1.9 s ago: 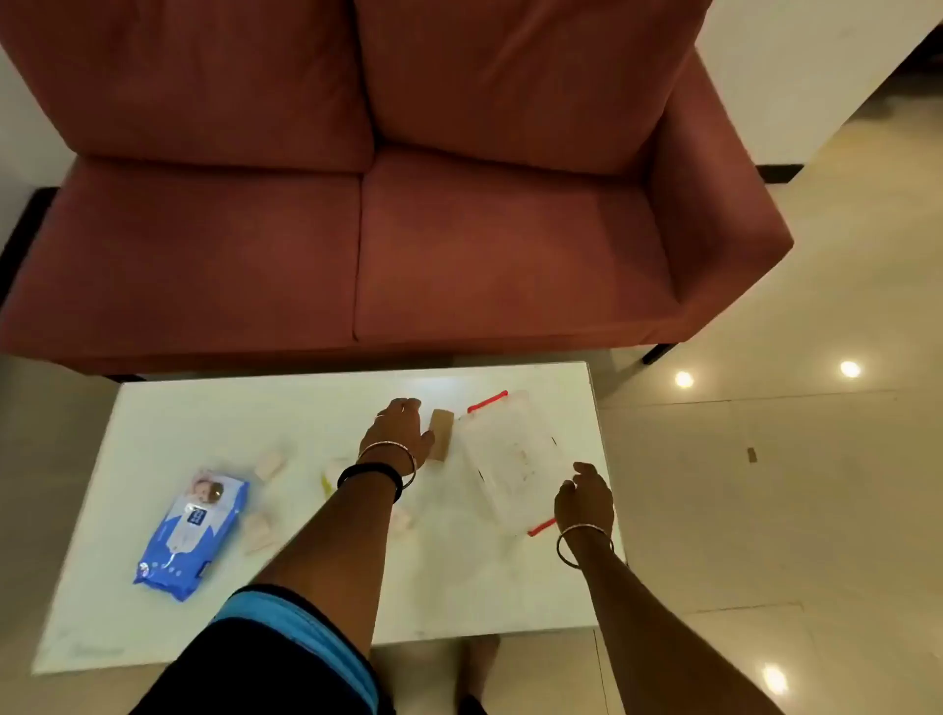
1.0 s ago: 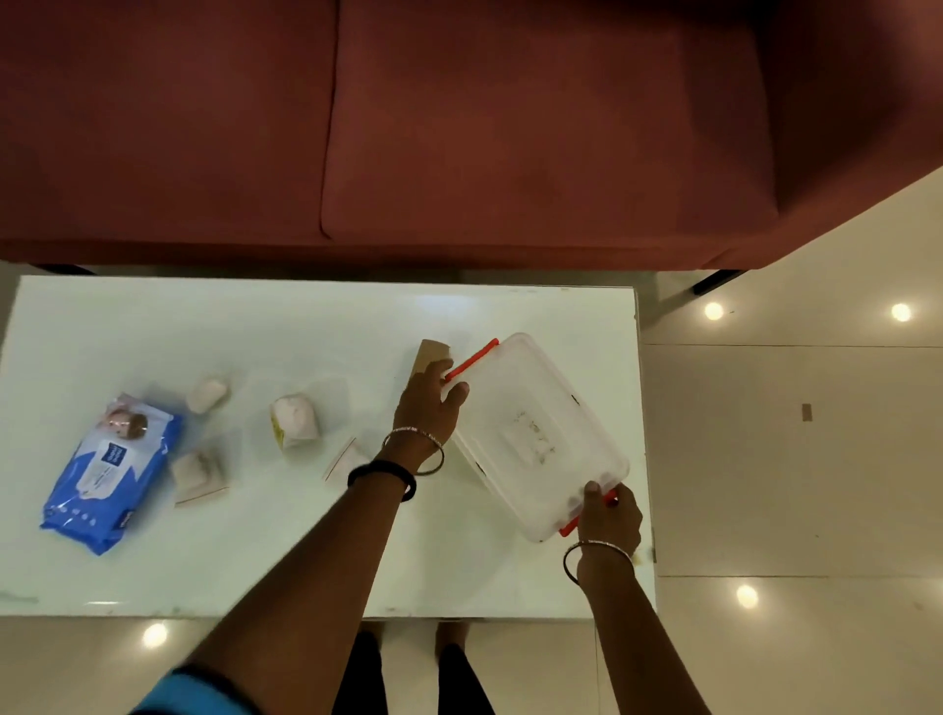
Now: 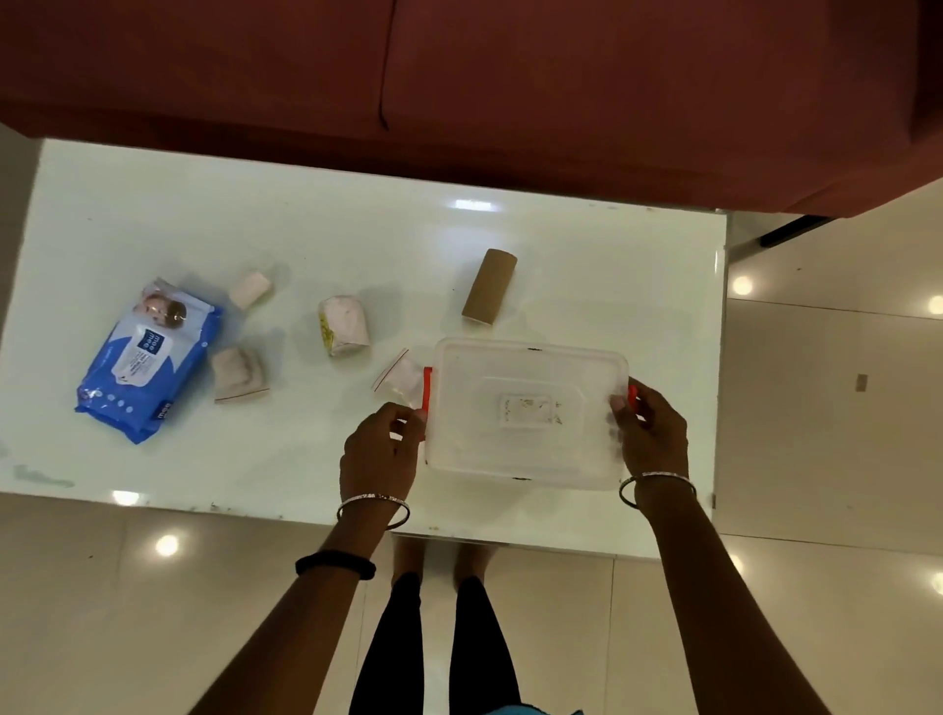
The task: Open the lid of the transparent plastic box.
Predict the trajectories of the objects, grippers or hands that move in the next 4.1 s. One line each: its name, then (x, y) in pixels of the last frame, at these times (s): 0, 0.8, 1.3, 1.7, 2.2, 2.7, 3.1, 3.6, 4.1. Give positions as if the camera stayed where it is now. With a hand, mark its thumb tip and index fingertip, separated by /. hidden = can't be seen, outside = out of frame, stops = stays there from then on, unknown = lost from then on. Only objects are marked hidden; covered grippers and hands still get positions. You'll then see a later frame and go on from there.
left hand: (417, 409)/(416, 420) (408, 389)/(416, 402) (496, 425)/(483, 381) (519, 464)/(509, 396) (515, 464)/(504, 399) (441, 410)/(433, 379) (422, 408)/(429, 404) (421, 412)/(424, 400) (431, 418)/(429, 401)
right hand: (616, 400)/(625, 383) (463, 421)/(509, 369) (595, 411)/(600, 387) (637, 416)/(617, 447) (641, 423)/(620, 435) (608, 418)/(621, 414) (525, 381)/(540, 351) (415, 432)/(429, 368) (403, 433)/(434, 363)

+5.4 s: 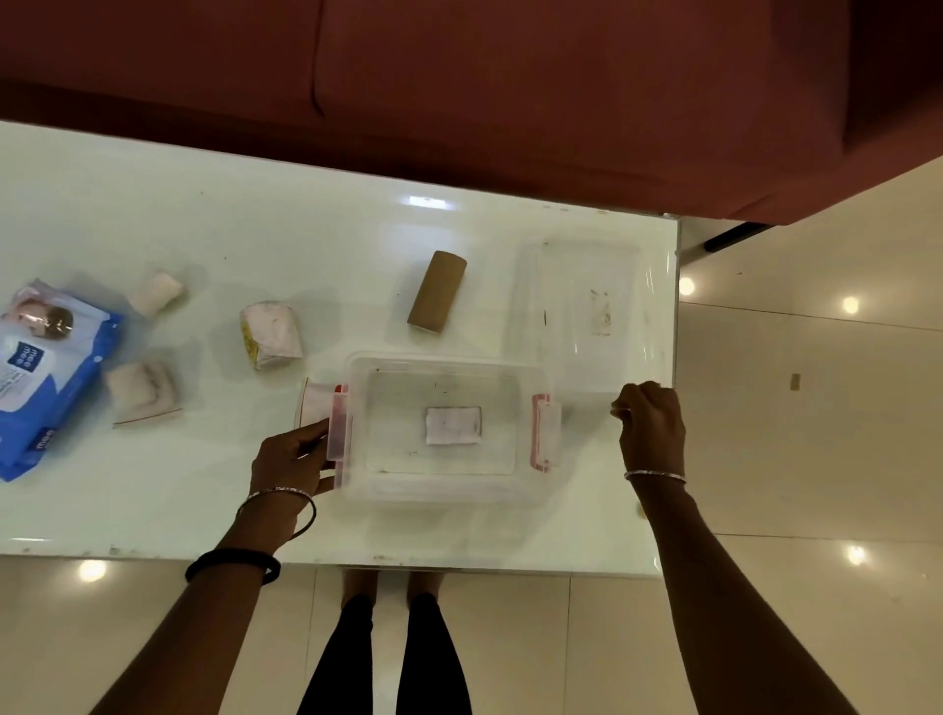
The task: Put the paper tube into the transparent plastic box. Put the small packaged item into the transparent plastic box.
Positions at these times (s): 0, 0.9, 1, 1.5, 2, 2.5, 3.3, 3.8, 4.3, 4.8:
brown paper tube: (436, 290) (436, 290) (436, 290) (431, 268) (426, 425) (406, 390) stops
white gauze in a small zip bag: (318, 404) (318, 404) (318, 404) (318, 404) (319, 405) (322, 407) (352, 454) (406, 439) (389, 438) hidden
left hand: (337, 437)/(335, 422) (288, 424)/(293, 427) (286, 422)/(291, 423) (311, 416)/(293, 413) (313, 414)/(292, 410) (327, 416)/(308, 413) (318, 441)/(324, 431) (336, 448)/(323, 425) (345, 457)/(331, 434) (163, 393)/(167, 384)
right hand: (635, 422)/(626, 420) (504, 314)/(493, 301) (450, 289)/(460, 278) (410, 269)/(444, 277) (426, 453)/(434, 408) (420, 400)/(452, 377) (316, 473)/(344, 430) (385, 429)/(420, 429) (369, 418)/(406, 434) (259, 319)/(269, 312)

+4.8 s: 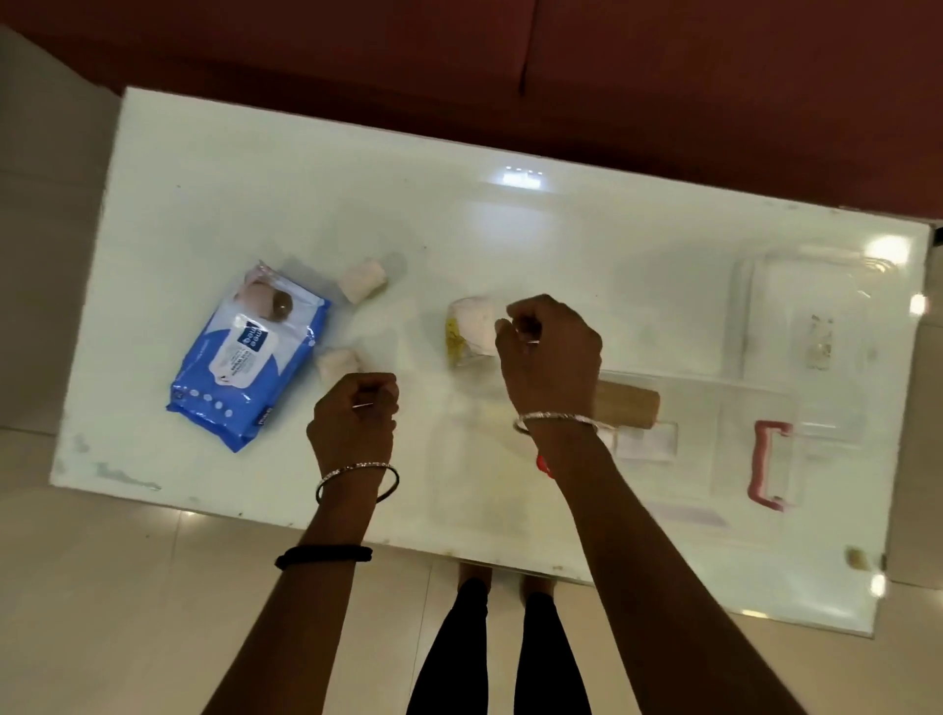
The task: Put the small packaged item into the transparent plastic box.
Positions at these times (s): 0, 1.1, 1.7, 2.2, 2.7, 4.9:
white roll with yellow label: (473, 330) (600, 380) (670, 468) (636, 459) stops
beige bandage in a small zip bag: (339, 366) (384, 366) (575, 441) (607, 462) (719, 460) (677, 412)
left hand: (391, 387)/(394, 379) (407, 368)/(378, 390) (607, 457)/(573, 452) (637, 480)/(590, 450) (691, 485)/(692, 453) (334, 309)/(334, 292)
right hand: (503, 323)/(508, 314) (596, 391)/(606, 374) (654, 475)/(690, 463) (638, 465)/(672, 448) (724, 467)/(732, 454) (381, 305)/(356, 250)

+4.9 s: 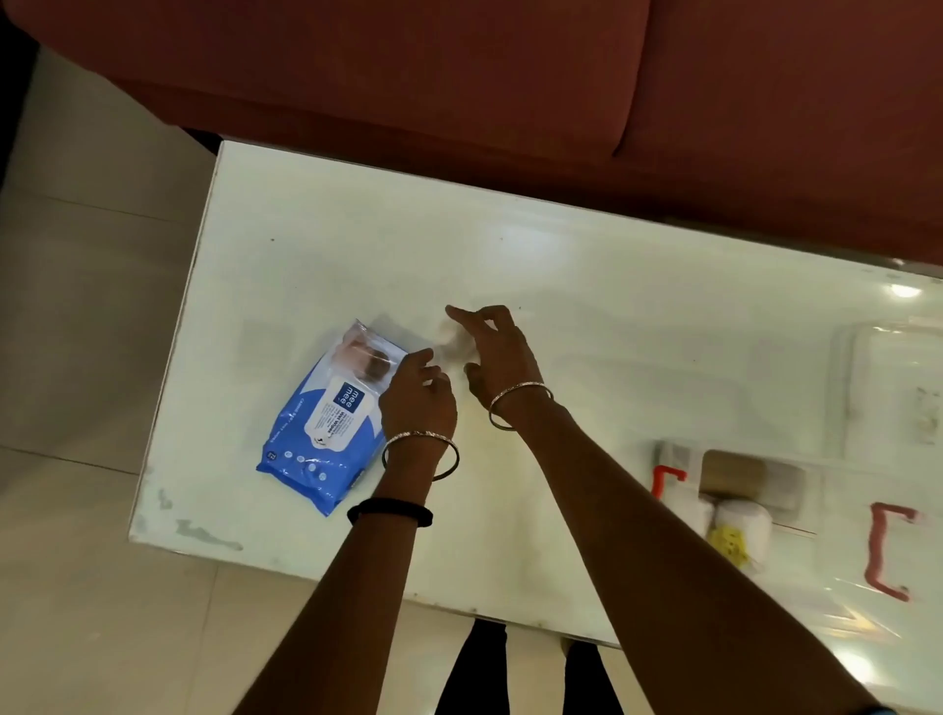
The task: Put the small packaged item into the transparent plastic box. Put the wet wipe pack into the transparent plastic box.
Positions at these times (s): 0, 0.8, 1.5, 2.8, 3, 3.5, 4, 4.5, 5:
small white bandage roll: (460, 343) (692, 485) (800, 537) hidden hidden hidden hidden hidden hidden
blue wet wipe pack: (336, 417) (336, 417) (336, 417) (336, 417) (336, 417) (339, 421) (430, 470) (710, 540) (788, 512)
left hand: (436, 373)/(433, 354) (494, 457)/(504, 445) (674, 550)/(677, 537) (394, 505)/(394, 490) (325, 500)/(300, 479) (311, 460)/(304, 466) (357, 486)/(354, 492) (602, 518)/(605, 532) (712, 492)/(699, 486)
right hand: (478, 368)/(454, 311) (670, 504)/(694, 477) (794, 545)/(815, 542) (480, 438)/(466, 430) (413, 404)/(425, 368) (367, 374)/(386, 378) (481, 454)/(488, 448) (806, 554)/(797, 546) (854, 524)/(846, 544)

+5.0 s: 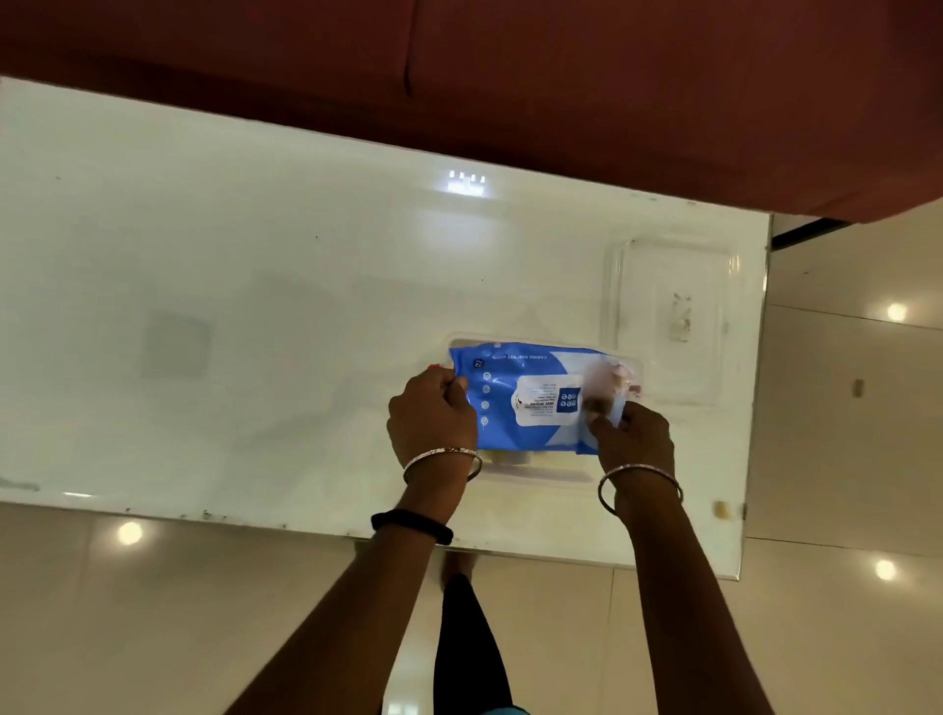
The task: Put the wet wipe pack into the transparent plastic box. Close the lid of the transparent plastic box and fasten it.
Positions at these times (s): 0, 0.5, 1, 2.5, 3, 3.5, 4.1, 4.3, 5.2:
transparent plastic lid: (676, 317) (676, 317) (676, 317) (639, 302) (566, 395) (539, 413) (529, 411) stops
left hand: (453, 377)/(452, 377) (456, 393)/(450, 363) (508, 363)/(510, 358) (518, 190)/(545, 229) (480, 373)/(469, 309) (455, 381)/(435, 326) (449, 382)/(427, 383) (453, 384)/(429, 387) (449, 384)/(427, 395)
right hand: (590, 402)/(591, 422) (578, 409)/(593, 422) (690, 391)/(681, 408) (753, 365)/(787, 363) (689, 416)/(709, 380) (635, 429)/(661, 403) (616, 427)/(629, 411) (610, 427)/(625, 412) (605, 430)/(603, 425)

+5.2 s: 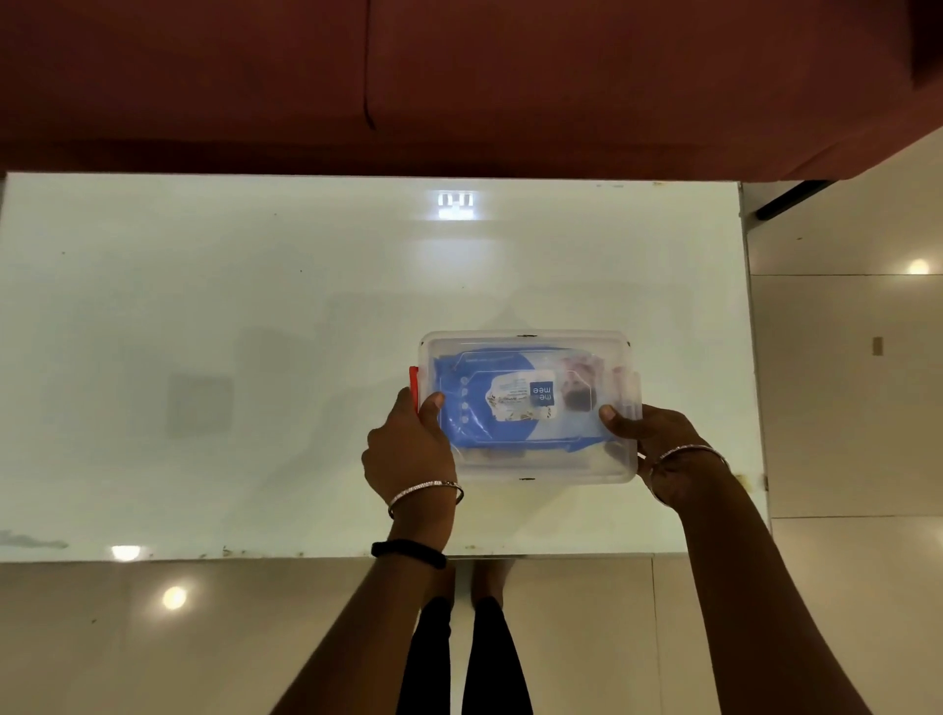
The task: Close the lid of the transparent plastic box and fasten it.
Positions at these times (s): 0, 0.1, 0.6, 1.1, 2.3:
transparent plastic box with red latches: (528, 408) (524, 408) (524, 407) (526, 408) (398, 344)
transparent plastic lid: (528, 405) (524, 406) (524, 404) (526, 405) (398, 341)
blue wet wipe pack: (519, 398) (519, 398) (519, 398) (519, 398) (401, 341)
left hand: (435, 386)/(418, 401) (433, 388)/(415, 400) (434, 388)/(412, 395) (436, 386)/(425, 409) (289, 334)/(272, 322)
right hand: (600, 413)/(600, 410) (597, 415)/(603, 407) (605, 407)/(631, 400) (605, 408)/(640, 387) (485, 344)/(512, 327)

